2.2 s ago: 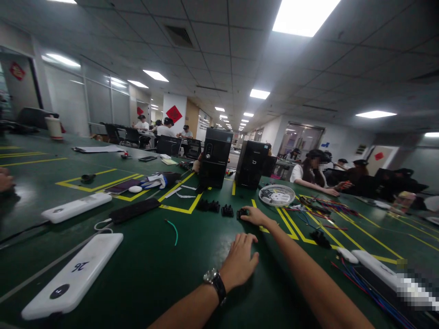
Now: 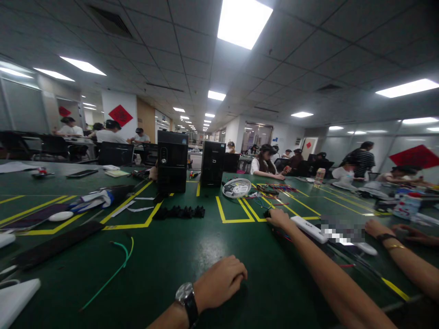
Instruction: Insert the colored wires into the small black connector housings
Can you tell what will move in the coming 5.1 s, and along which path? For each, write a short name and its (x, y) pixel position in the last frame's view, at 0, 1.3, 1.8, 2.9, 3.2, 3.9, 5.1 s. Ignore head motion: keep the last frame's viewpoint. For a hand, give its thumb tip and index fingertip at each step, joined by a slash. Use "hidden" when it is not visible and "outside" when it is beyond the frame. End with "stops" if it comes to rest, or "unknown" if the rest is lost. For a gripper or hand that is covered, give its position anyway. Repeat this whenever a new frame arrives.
small black connector housing: (269, 216) (222, 252) (221, 250) (192, 228) (194, 230) stops
blue wire: hidden hidden (289, 211) (200, 245) stops
left hand: (240, 278)/(249, 282) (228, 240)/(227, 230) (222, 235)/(225, 234) (181, 212)/(195, 217) (185, 213)/(199, 218) (192, 215)/(203, 222) (193, 217)/(199, 220)
right hand: (268, 219)/(268, 216) (286, 232)/(287, 232) (293, 192)/(291, 195) (198, 237)/(198, 246) (197, 241)/(197, 251) (201, 239)/(199, 254) (200, 238)/(199, 250)

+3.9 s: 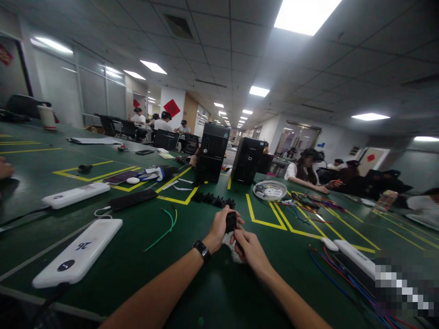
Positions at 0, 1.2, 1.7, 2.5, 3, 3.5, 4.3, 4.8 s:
small black connector housing: (231, 221) (230, 220) (230, 220) (231, 225) (230, 224) (231, 223) (235, 233) (242, 208)
blue wire: (235, 238) (242, 238) (247, 233) (248, 237) (246, 238) (244, 237) hidden hidden
left hand: (230, 205)/(239, 215) (231, 208)/(235, 212) (230, 209)/(235, 211) (232, 213)/(236, 217) (233, 212)/(236, 216) (234, 212)/(237, 216) (232, 212)/(233, 215) (203, 200)/(212, 188)
right hand: (236, 230)/(232, 243) (236, 229)/(231, 239) (238, 231)/(233, 241) (237, 236)/(234, 249) (236, 238)/(232, 250) (235, 236)/(234, 249) (236, 242)/(236, 224) (244, 211)/(242, 204)

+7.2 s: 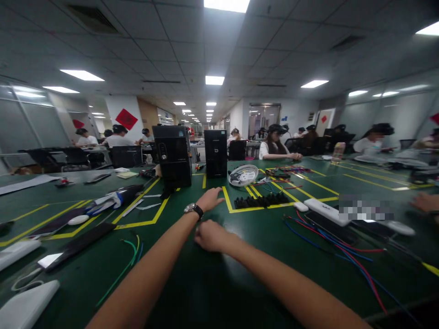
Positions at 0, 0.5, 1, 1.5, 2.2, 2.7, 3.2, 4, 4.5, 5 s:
small black connector housing: hidden (237, 206) (214, 218) (211, 212) (213, 212) (212, 212) (212, 213) (214, 216) (211, 221) (198, 216)
blue wire: hidden hidden (272, 237) (263, 241) (257, 241) (262, 238) (264, 240) (268, 238) (268, 238) (261, 254)
left hand: (224, 200)/(222, 191) (239, 212)/(235, 203) (222, 227)/(215, 211) (209, 214)/(206, 204) (211, 215)/(211, 201) (213, 215)/(212, 202) (215, 218)/(213, 204) (217, 220)/(217, 207) (219, 220)/(217, 216) (205, 210)/(201, 208)
right hand: (196, 238)/(196, 240) (282, 227)/(275, 223) (220, 209)/(216, 210) (217, 219)/(215, 228) (219, 217)/(218, 228) (220, 220)/(217, 223) (219, 220)/(219, 229) (224, 215)/(222, 222) (222, 222)/(222, 230) (214, 226)/(213, 229)

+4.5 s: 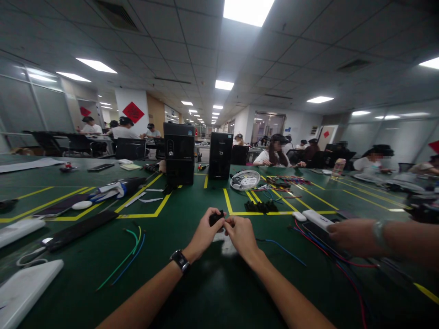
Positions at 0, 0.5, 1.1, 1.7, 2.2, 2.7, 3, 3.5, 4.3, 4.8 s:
small black connector housing: (216, 219) (204, 214) (205, 213) (211, 215) (208, 218) stops
blue wire: (269, 241) (262, 256) (216, 219) (219, 222) (216, 222) (259, 263) (214, 220) (256, 266) (259, 265) (261, 265)
left hand: (224, 219)/(221, 215) (211, 208)/(207, 206) (213, 208)/(209, 206) (217, 212)/(210, 200) (207, 203)/(214, 206) (209, 208)/(213, 208) (205, 204)/(210, 205) (205, 202)/(211, 203) stops
right hand: (225, 221)/(224, 230) (218, 224)/(217, 228) (218, 223)/(213, 233) (216, 225)/(212, 236) (217, 223)/(214, 235) (216, 222)/(213, 235) (217, 220)/(214, 235) (212, 224)/(207, 236) (215, 224)/(211, 235) (214, 224)/(211, 236)

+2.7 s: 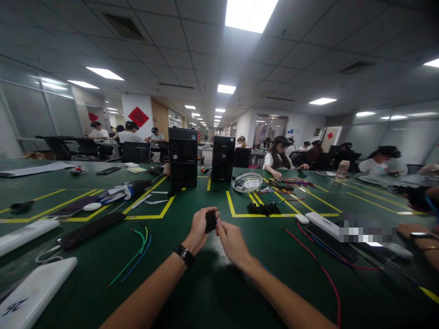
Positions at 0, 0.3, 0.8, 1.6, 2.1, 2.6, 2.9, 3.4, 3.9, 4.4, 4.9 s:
small black connector housing: (211, 221) (210, 219) (211, 217) (212, 218) (211, 219) (210, 219) (204, 208) (191, 213) (169, 203) (169, 206) (169, 208)
blue wire: (261, 263) (217, 221) (258, 266) (261, 265) (263, 265) (263, 264) (260, 263) (212, 225) (153, 234) (169, 261) (169, 261)
left hand: (212, 210)/(216, 210) (208, 206)/(213, 207) (208, 205)/(214, 205) (209, 203)/(215, 203) (209, 204)/(214, 202) (210, 206)/(215, 204) (203, 198)/(207, 195) (191, 198)/(195, 204) (172, 193)/(172, 199) (191, 193)/(191, 193) (259, 213)/(257, 206)
right hand: (219, 224)/(216, 236) (220, 222)/(218, 236) (215, 225)/(211, 237) (218, 225)/(215, 236) (217, 225)/(215, 238) (220, 224)/(217, 236) (217, 228)/(217, 241) (214, 232)/(208, 238) (154, 239)/(159, 232) (202, 227)/(199, 230) (286, 241)/(284, 236)

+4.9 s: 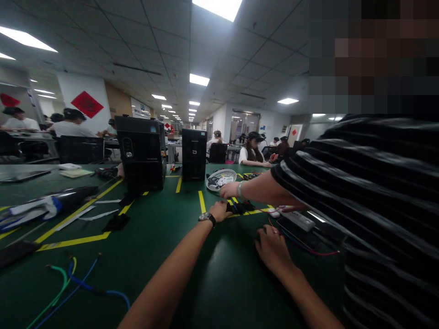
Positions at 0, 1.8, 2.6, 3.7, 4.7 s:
small black connector housing: (230, 207) hidden (170, 235) (176, 228) (171, 231)
red wire: hidden (275, 261) (255, 250) (230, 247) (226, 251)
right hand: (259, 241)/(257, 234) (228, 246)/(226, 241) (200, 226)/(197, 223) (192, 233)/(192, 239) (185, 241)/(184, 246)

